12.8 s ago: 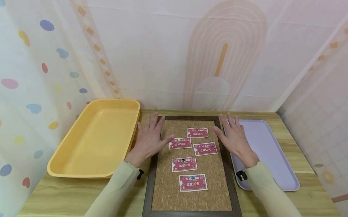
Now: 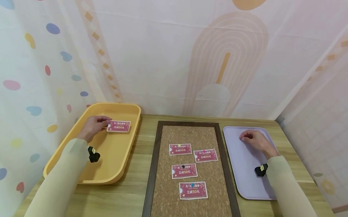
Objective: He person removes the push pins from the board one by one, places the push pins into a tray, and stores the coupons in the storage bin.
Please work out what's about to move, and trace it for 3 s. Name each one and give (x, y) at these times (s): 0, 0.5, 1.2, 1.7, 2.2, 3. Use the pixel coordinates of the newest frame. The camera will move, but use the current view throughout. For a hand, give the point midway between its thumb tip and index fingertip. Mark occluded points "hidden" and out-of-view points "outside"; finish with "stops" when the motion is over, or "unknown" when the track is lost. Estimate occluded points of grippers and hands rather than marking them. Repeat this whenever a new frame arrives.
left hand: (104, 120) (105, 124) (108, 117) (122, 117) (137, 124) (157, 140)
right hand: (232, 138) (232, 139) (232, 134) (224, 132) (216, 133) (197, 141)

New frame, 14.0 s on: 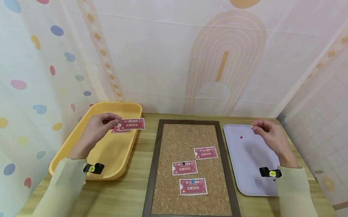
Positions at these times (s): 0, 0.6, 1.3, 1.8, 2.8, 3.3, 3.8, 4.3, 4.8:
pink coupon: (131, 124) (124, 127) (117, 131) (117, 135) (120, 137) stops
yellow push pin: (252, 127) (254, 131) (252, 135) (249, 137) (247, 140) (247, 139) hidden hidden hidden
left hand: (113, 120) (108, 122) (102, 126) (102, 130) (102, 128) (114, 117) (140, 122) (163, 132) (175, 141)
right hand: (244, 126) (245, 130) (242, 134) (241, 137) (239, 138) (238, 134) (231, 133) (221, 136) (212, 139)

